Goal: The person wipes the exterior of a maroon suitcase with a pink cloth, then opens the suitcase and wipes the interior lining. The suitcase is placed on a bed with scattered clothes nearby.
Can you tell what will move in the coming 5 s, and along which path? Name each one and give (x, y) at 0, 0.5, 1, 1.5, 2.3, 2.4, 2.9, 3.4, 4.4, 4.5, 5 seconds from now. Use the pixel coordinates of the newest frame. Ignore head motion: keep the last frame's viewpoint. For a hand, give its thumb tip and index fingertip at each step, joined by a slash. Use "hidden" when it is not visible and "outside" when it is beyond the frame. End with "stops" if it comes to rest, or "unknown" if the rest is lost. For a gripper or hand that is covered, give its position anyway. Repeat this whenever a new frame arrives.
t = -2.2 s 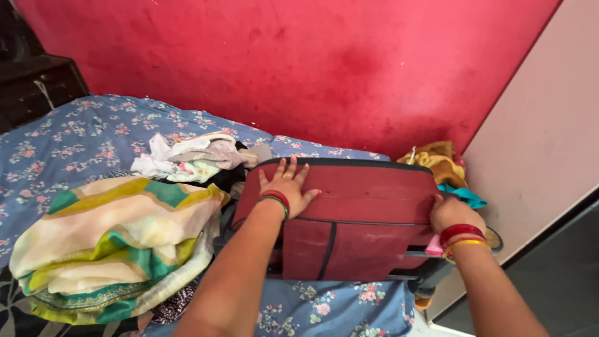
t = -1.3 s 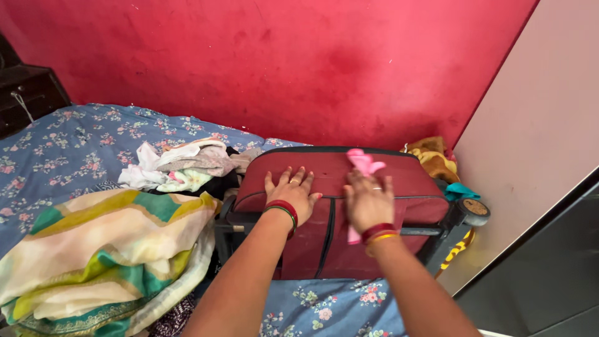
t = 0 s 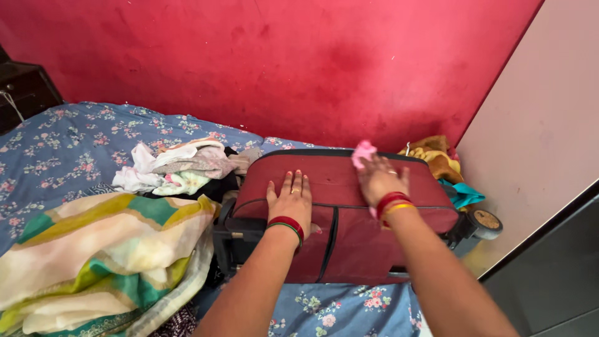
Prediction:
maroon suitcase: (337, 213) (340, 220) (340, 221) (340, 223) (339, 223) (340, 224) (332, 225) (337, 225) (337, 215) (338, 218) (341, 224)
pink cloth: (364, 154) (449, 183) (343, 175) (439, 194) (402, 168) (411, 167) (423, 215) (455, 248) (372, 171) (377, 172) (439, 186)
left hand: (318, 233)/(303, 175) (326, 244)/(312, 188) (323, 246)/(320, 189) (328, 251)/(327, 189) (337, 250)/(345, 190) (337, 248)/(346, 189) (339, 246)/(346, 191) (336, 233)/(345, 186) (334, 213)/(341, 176) (331, 216)/(341, 176) (309, 213)/(282, 173)
right hand: (361, 170)/(364, 156) (423, 182)/(436, 181) (343, 199)/(338, 179) (436, 187)/(436, 182) (389, 184)/(392, 171) (400, 183)/(403, 173) (434, 192)/(438, 192) (466, 222)/(461, 213) (369, 195)/(366, 178) (370, 194)/(370, 173) (428, 191)/(441, 182)

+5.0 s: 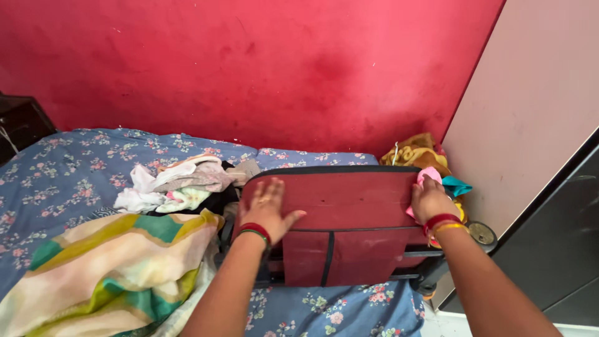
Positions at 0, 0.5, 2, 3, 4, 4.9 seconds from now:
maroon suitcase: (337, 223) (338, 227) (332, 217) (347, 245) (337, 239) (335, 236)
pink cloth: (427, 180) (435, 211) (450, 176) (416, 275) (408, 246) (399, 273)
left hand: (306, 215)/(278, 179) (271, 210)/(236, 211) (271, 189)/(251, 196) (333, 264)/(327, 249) (272, 231)/(279, 247) (307, 272)/(283, 242)
right hand: (416, 186)/(428, 176) (427, 186)/(449, 194) (442, 177)/(445, 180) (421, 235)/(421, 235) (390, 223)/(403, 218) (388, 270)/(397, 263)

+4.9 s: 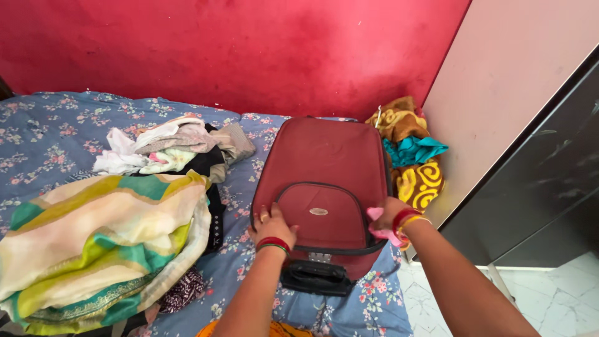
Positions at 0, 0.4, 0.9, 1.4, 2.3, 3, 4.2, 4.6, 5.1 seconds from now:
maroon suitcase: (323, 197) (321, 197) (312, 196) (310, 196) (315, 189) (311, 195) (300, 205) stops
pink cloth: (382, 227) (387, 222) (359, 258) (387, 199) (371, 269) (412, 234) (369, 178) (357, 172) (394, 183)
left hand: (297, 229)/(273, 203) (300, 221)/(254, 226) (272, 201)/(232, 188) (358, 237)/(340, 207) (288, 234)/(292, 206) (395, 245)/(380, 203) (354, 171)/(336, 152) (348, 173)/(325, 151) (348, 173)/(330, 152)
right hand: (372, 225)/(379, 219) (380, 204)/(384, 201) (346, 242)/(346, 244) (382, 184)/(396, 185) (362, 245)/(369, 235) (412, 234)/(406, 228) (358, 157)/(351, 158) (343, 156)/(345, 158) (388, 169)/(385, 171)

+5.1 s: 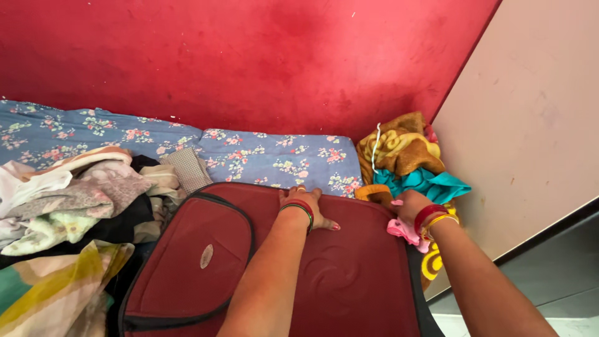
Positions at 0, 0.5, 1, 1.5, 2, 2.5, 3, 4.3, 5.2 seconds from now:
maroon suitcase: (276, 267) (273, 268) (279, 268) (309, 259) (313, 259) (319, 261) (298, 269) (263, 271) (265, 272)
pink cloth: (405, 232) (406, 252) (404, 251) (305, 220) (300, 218) (327, 218) (420, 244) (411, 283) (406, 263)
left hand: (340, 231)/(317, 192) (398, 250)/(374, 202) (330, 212)/(306, 193) (249, 199)/(230, 183) (244, 190)/(236, 189) (255, 200)/(246, 190) (303, 201)/(284, 188) (401, 223)/(390, 216) (390, 226)/(372, 210)
right hand: (398, 211)/(394, 212) (386, 218)/(378, 202) (394, 220)/(388, 211) (276, 198)/(261, 183) (266, 198)/(250, 185) (323, 193)/(315, 194) (404, 222)/(403, 214) (403, 243)/(392, 224) (390, 231)/(382, 226)

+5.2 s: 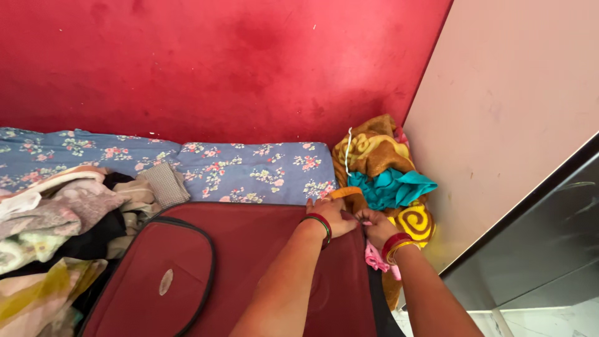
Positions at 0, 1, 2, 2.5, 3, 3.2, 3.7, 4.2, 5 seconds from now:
maroon suitcase: (239, 278) (247, 280) (243, 280) (237, 278) (239, 281) (246, 280) (239, 284) (237, 281) (236, 292)
pink cloth: (378, 259) (384, 260) (382, 259) (384, 263) (386, 269) (386, 265) (386, 265) (387, 258) (381, 273)
left hand: (356, 224)/(340, 210) (350, 238)/(324, 213) (380, 286)/(350, 218) (379, 286)/(351, 221) (378, 278)/(344, 218) (391, 308)/(350, 236) (383, 295)/(357, 233) (379, 301)/(356, 240) (376, 313)/(317, 261)
right hand: (362, 229)/(353, 225) (369, 224)/(358, 219) (366, 232)/(364, 232) (369, 241)/(367, 239) (370, 244)/(374, 241) (373, 232)/(376, 229) (369, 235)/(368, 234) (370, 230)/(366, 230) (356, 228)/(367, 223)

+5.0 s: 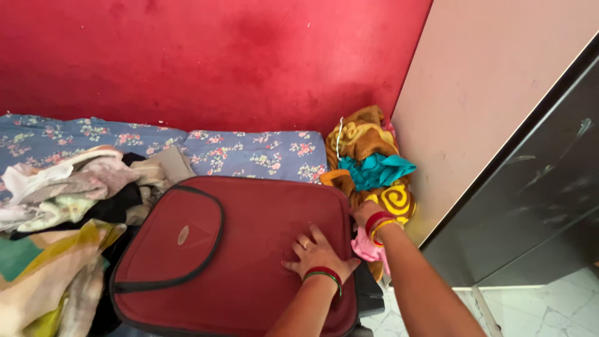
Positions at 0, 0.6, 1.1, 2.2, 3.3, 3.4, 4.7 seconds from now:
pink cloth: (369, 248) (367, 269) (382, 265) (380, 238) (387, 267) (388, 269) (368, 262)
left hand: (358, 265)/(311, 225) (314, 270)/(303, 258) outside/(362, 260) (357, 217)/(338, 184) (360, 204)/(344, 186) (362, 205)/(345, 187) (360, 266)/(345, 206)
right hand: (347, 208)/(359, 206) (334, 246)/(355, 230) (368, 225)/(367, 226) (366, 205)/(363, 202) (371, 229)/(369, 230) (373, 233)/(371, 233) (357, 226)/(367, 227)

